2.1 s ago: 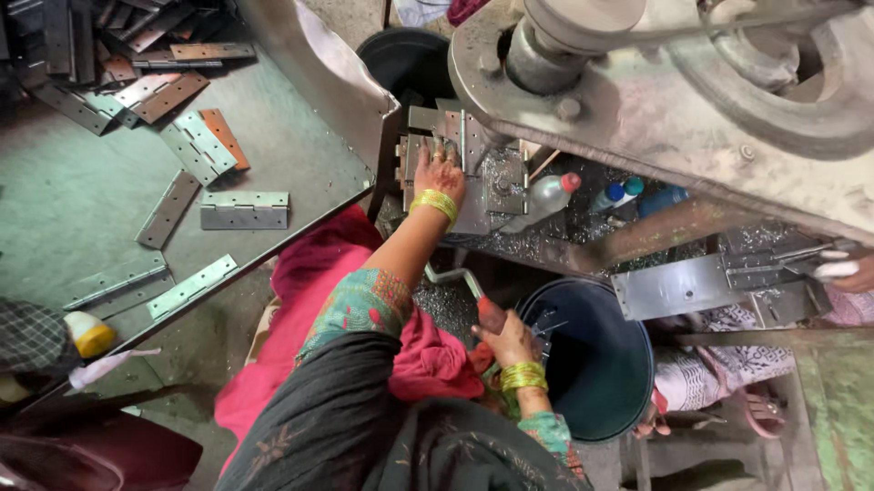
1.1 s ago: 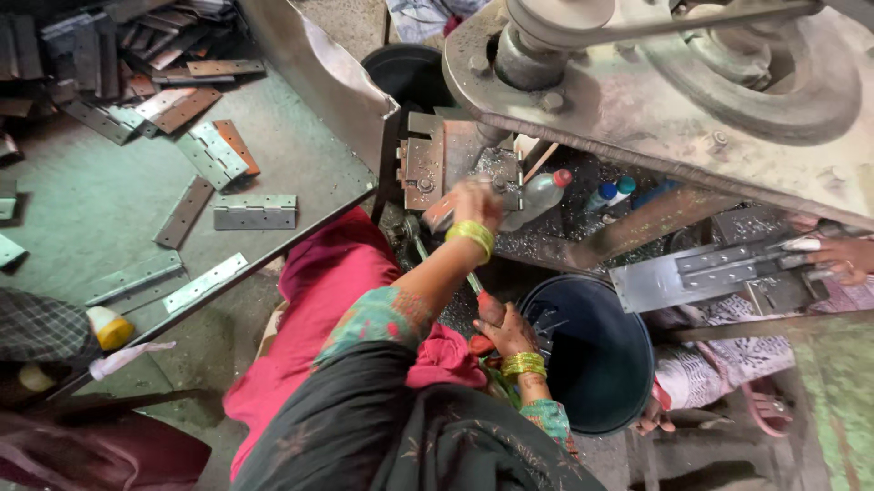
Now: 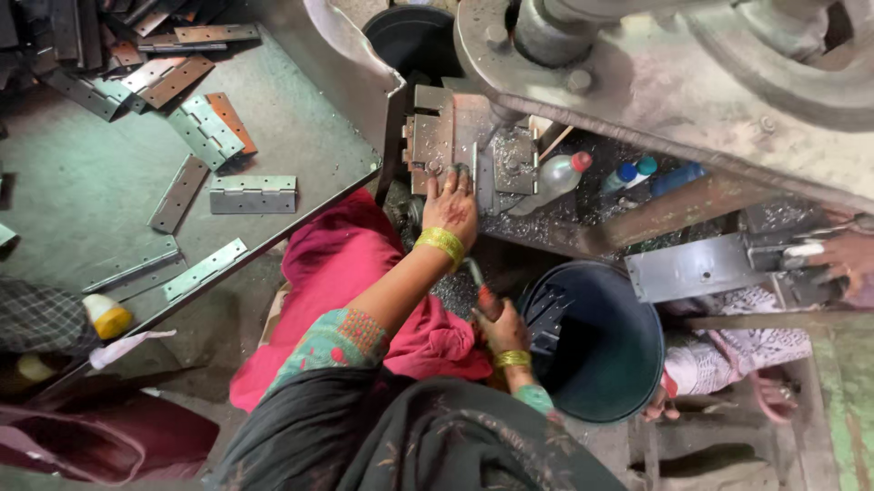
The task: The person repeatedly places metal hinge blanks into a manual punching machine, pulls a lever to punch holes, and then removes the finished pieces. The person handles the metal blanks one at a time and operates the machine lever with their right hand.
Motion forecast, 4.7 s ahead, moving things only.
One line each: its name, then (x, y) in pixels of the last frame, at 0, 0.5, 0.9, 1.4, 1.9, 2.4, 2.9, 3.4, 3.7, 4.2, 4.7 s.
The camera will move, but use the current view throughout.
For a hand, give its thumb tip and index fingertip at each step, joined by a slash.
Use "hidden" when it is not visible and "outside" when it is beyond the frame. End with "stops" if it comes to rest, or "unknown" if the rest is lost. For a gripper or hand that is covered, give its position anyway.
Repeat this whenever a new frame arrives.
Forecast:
bent metal lever with red grip: (477, 276) (477, 273) (476, 271) (475, 274) (476, 262) (476, 261) (471, 258) (467, 261) (475, 265) (471, 270) (474, 273)
steel hinge: (472, 169) (472, 150) (472, 134) (471, 118) stops
steel hinge: (253, 195) (253, 195) (253, 195) (253, 195) (246, 193) (277, 205) (267, 203) (409, 165) (470, 182) (468, 167) (470, 157)
left hand: (469, 208)/(469, 186) (472, 183)/(467, 166) (474, 169)/(468, 150) (473, 146)/(465, 126) (291, 166)/(292, 173) (283, 204)/(265, 164) (251, 209)/(238, 193) (383, 180)/(386, 162) (468, 221)/(470, 199) (461, 203)/(458, 199) (466, 190)/(461, 183)

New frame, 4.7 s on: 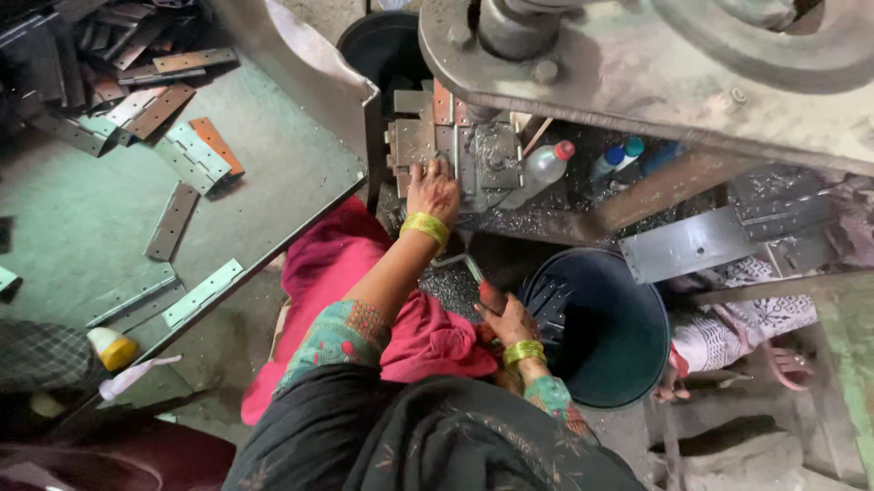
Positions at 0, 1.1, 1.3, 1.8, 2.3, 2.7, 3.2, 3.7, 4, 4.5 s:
bent metal lever with red grip: (472, 269) (475, 257) (470, 266) (466, 266) (457, 257) (461, 262) (473, 256) stops
steel hinge: (455, 154) (454, 134) (454, 133) (450, 130) (471, 208) (444, 165) (453, 166) (457, 168) (457, 160) (458, 143)
left hand: (455, 188)/(450, 181) (456, 173)/(449, 177) (451, 163)/(448, 151) (443, 154)/(441, 134) (442, 214)/(451, 198) (455, 205)/(448, 180) (461, 196)/(454, 169) (457, 204)/(452, 188) (459, 193)/(452, 187) (460, 180)/(453, 173)

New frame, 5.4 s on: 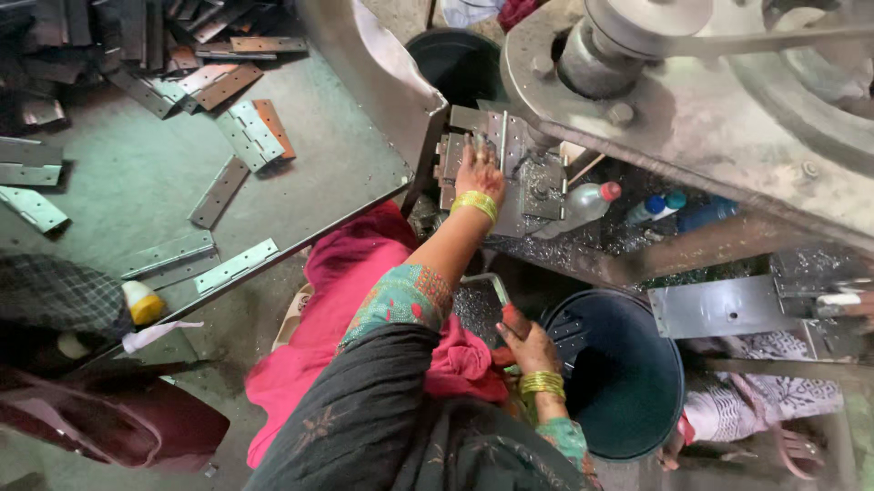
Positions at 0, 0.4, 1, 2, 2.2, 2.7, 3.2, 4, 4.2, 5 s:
steel hinge: (250, 135) (250, 135) (250, 135) (318, 152) (314, 165) (499, 209) (499, 191) (501, 170) (500, 175) (501, 151)
left hand: (498, 175)/(492, 158) (503, 172)/(499, 157) (471, 191)/(477, 170) (326, 172)/(322, 172) (308, 179)/(308, 179) (485, 233)/(491, 205) (494, 210)/(493, 190) (494, 207)/(493, 191) (489, 215)/(480, 212) (491, 187)/(486, 180)

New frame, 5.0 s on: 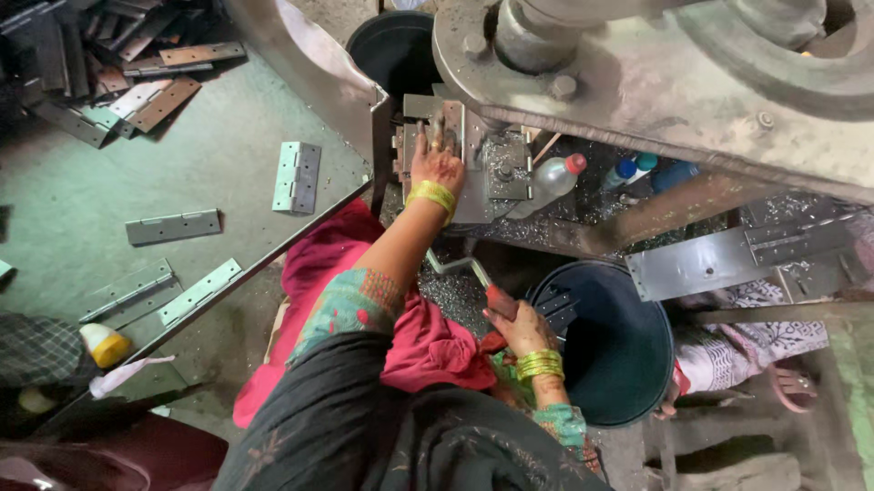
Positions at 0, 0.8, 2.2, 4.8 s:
bent metal lever with red grip: (475, 267) (474, 277) (471, 278) (422, 262)
steel hinge: (460, 134) (460, 131) (463, 174) (452, 129)
left hand: (457, 172)/(452, 165) (455, 153)/(452, 134) (459, 205)/(457, 187) (18, 190)/outside

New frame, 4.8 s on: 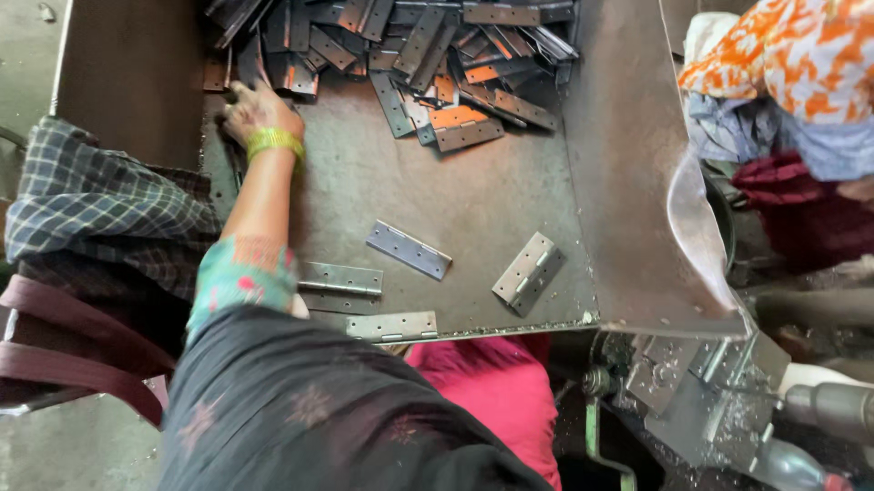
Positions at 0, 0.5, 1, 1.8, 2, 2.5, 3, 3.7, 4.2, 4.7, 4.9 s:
steel hinge: hidden hidden (475, 182) (618, 449) (638, 468) (621, 426) (660, 384) (659, 341) (665, 340) (679, 323) (686, 328)
folded dark steel hinge: (235, 120) (324, 216) stops
left hand: (299, 108)/(258, 72) (511, 126)/(508, 115) (477, 185)/(481, 170) (565, 476)/(590, 450) outside/(627, 466) (614, 426)/(618, 412) (638, 404)/(646, 370) (633, 376)/(635, 358) (637, 383)/(620, 371) (644, 361)/(632, 351) (657, 363)/(667, 345)

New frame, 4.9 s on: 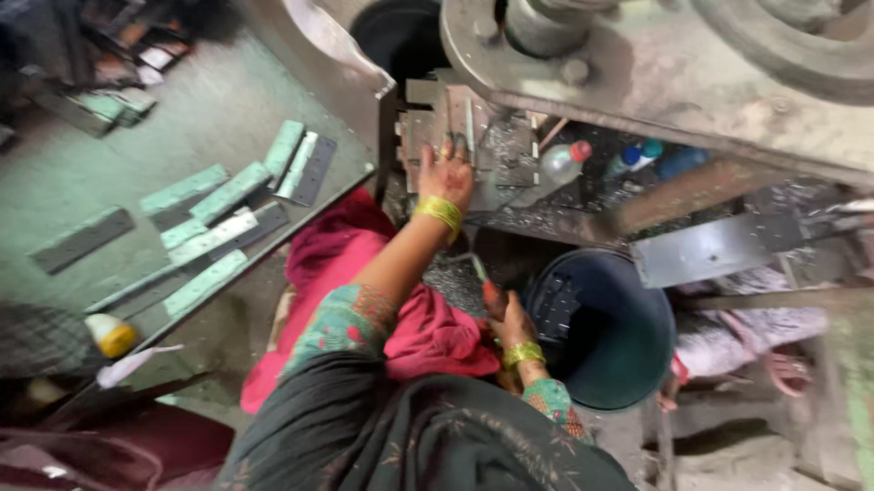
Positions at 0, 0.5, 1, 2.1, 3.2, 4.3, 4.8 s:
bent metal lever with red grip: (478, 267) (478, 262) (480, 254) (481, 259) (477, 266) (448, 251) hidden
steel hinge: (467, 125) (466, 113) (493, 154) (468, 158) (465, 113) stops
steel hinge: (229, 192) (229, 192) (229, 192) (229, 192) (229, 192) (379, 196) (482, 257)
left hand: (467, 166)/(469, 148) (464, 150)/(460, 139) (495, 195)/(505, 175) (465, 192)/(458, 178) (470, 153)/(464, 132) (376, 204)/(361, 164) (479, 256)/(481, 241)
right hand: (488, 316)/(510, 289) (488, 319)/(509, 296) (492, 311)/(516, 288) (497, 316)/(522, 287) (491, 321)/(510, 301) (442, 277)/(446, 253) (478, 279)/(482, 267)

